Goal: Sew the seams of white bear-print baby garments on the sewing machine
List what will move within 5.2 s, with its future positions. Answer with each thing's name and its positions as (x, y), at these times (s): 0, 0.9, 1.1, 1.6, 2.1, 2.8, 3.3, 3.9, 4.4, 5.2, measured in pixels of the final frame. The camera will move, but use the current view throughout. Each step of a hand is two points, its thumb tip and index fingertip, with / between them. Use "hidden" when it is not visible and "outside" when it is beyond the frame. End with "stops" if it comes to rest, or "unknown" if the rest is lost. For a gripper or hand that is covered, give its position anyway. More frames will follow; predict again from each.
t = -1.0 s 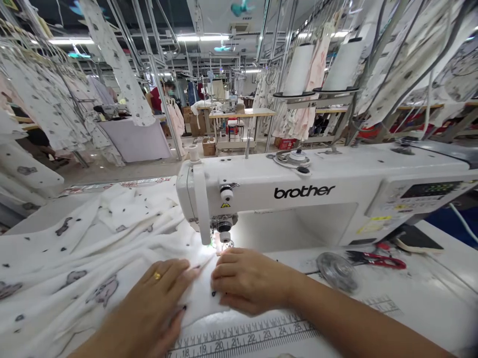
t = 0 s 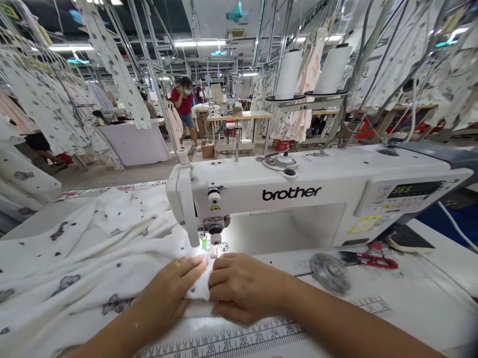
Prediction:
white bear-print baby garment: (93, 266) (94, 252) (93, 252) (95, 251) (92, 252) (93, 250) (93, 252) (91, 251) (90, 252) (86, 255)
left hand: (179, 287)/(208, 264) (194, 267)/(206, 266) (194, 270)/(205, 273) (198, 274)/(208, 271) (196, 269)/(207, 272) (195, 269)/(207, 267) (189, 267)/(209, 262) (190, 265)/(209, 257) (189, 263)/(208, 255) (182, 263)/(205, 245)
right hand: (214, 314)/(221, 303) (210, 290)/(217, 282) (213, 289)/(213, 284) (215, 289)/(213, 284) (216, 264)/(211, 263) (215, 265)/(206, 259) (213, 266)/(205, 260) (213, 267)/(204, 257) (213, 266)/(204, 255) (213, 266)/(209, 253)

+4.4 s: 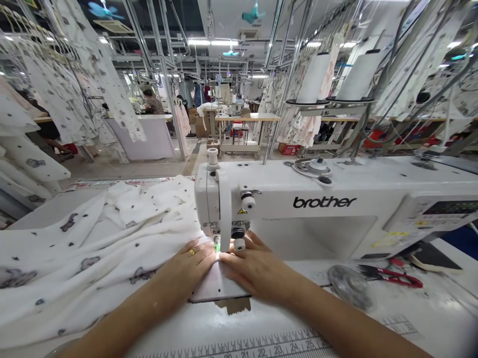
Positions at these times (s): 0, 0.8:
left hand: (202, 266)/(220, 259) (193, 265)/(216, 248)

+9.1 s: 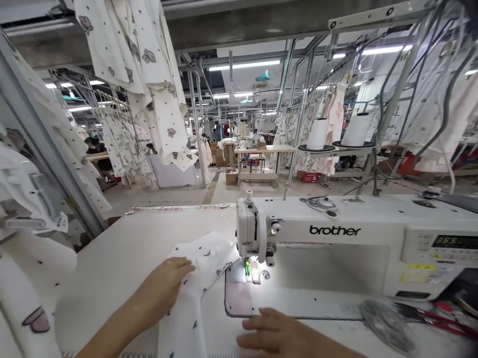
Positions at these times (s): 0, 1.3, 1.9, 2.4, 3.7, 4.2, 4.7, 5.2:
narrow curved bear-print fabric piece: (190, 293) (202, 277) (203, 266) (202, 266) (200, 256) (195, 257) (185, 260) (174, 274)
left hand: (175, 278)/(196, 271) (228, 303)/(252, 293) (229, 284)/(249, 277) (229, 287)/(251, 281) (226, 270)/(248, 274) (226, 268)/(248, 271) (221, 254)/(232, 258) (234, 318)/(231, 310)
right hand: outside/(239, 354) (257, 325)/(255, 310) (257, 315)/(251, 292) (260, 318)/(254, 296) (256, 307)/(249, 280) (259, 297)/(252, 279) (261, 289)/(255, 279) (262, 300)/(257, 296)

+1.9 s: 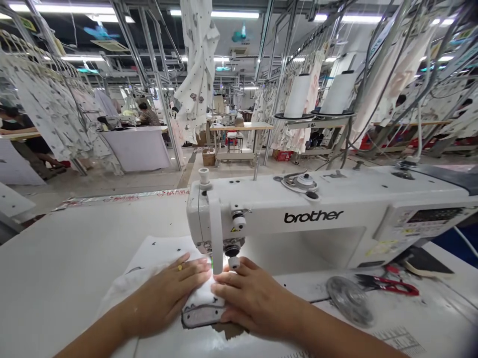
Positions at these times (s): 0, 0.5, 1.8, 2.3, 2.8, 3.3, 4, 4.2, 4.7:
narrow curved bear-print fabric piece: (149, 273) (147, 273) (146, 261) (141, 262) (128, 267) (98, 297) (108, 302) (111, 302) (122, 297)
left hand: (189, 286)/(213, 274) (188, 289)/(216, 278) (187, 268)/(213, 269) (187, 265)/(213, 265) (182, 249)/(197, 250) (190, 331)/(188, 320) (187, 308)/(215, 295) (189, 313)/(216, 294) (192, 295)/(218, 279)
right hand: (220, 322)/(214, 293) (222, 325)/(217, 298) (218, 312)/(213, 278) (223, 298)/(217, 276) (226, 287)/(220, 275) (225, 304)/(220, 299) (222, 337)/(222, 324) (219, 317)/(216, 302) (220, 304)/(214, 280)

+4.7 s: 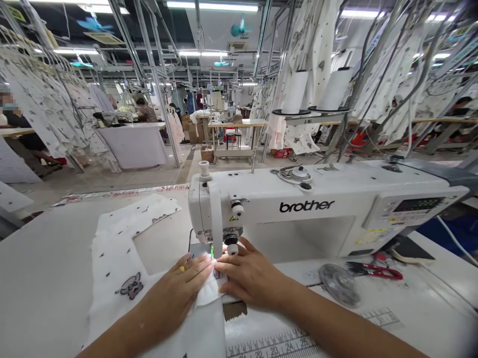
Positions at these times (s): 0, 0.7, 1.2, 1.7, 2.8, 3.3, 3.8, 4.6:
narrow curved bear-print fabric piece: (127, 283) (125, 285) (133, 278) (138, 269) (140, 274) (114, 291) (135, 330) (155, 312)
left hand: (192, 282)/(217, 267) (193, 280)/(215, 264) (197, 280)/(216, 273) (198, 271)/(214, 271) (191, 260)/(212, 255) unknown
right hand: (219, 289)/(213, 268) (220, 286)/(216, 272) (223, 295)/(216, 282) (223, 290)/(217, 271) (227, 272)/(222, 263) (217, 319)/(205, 291) outside/(190, 322) (220, 289)/(215, 276)

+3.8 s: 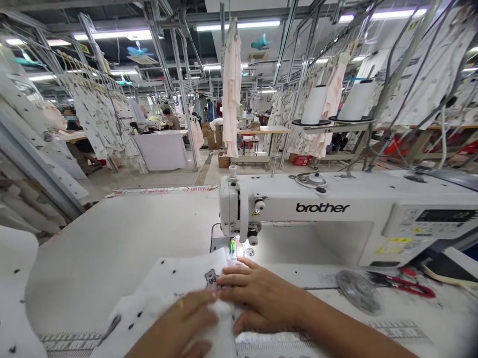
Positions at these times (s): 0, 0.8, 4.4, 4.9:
narrow curved bear-print fabric piece: (176, 293) (187, 286) hidden hidden
white bear-print baby garment: (15, 288) hidden (148, 276) (156, 274)
right hand: (233, 334)/(216, 298) (240, 276)/(235, 266) (244, 285)/(225, 275) (238, 301)/(215, 290)

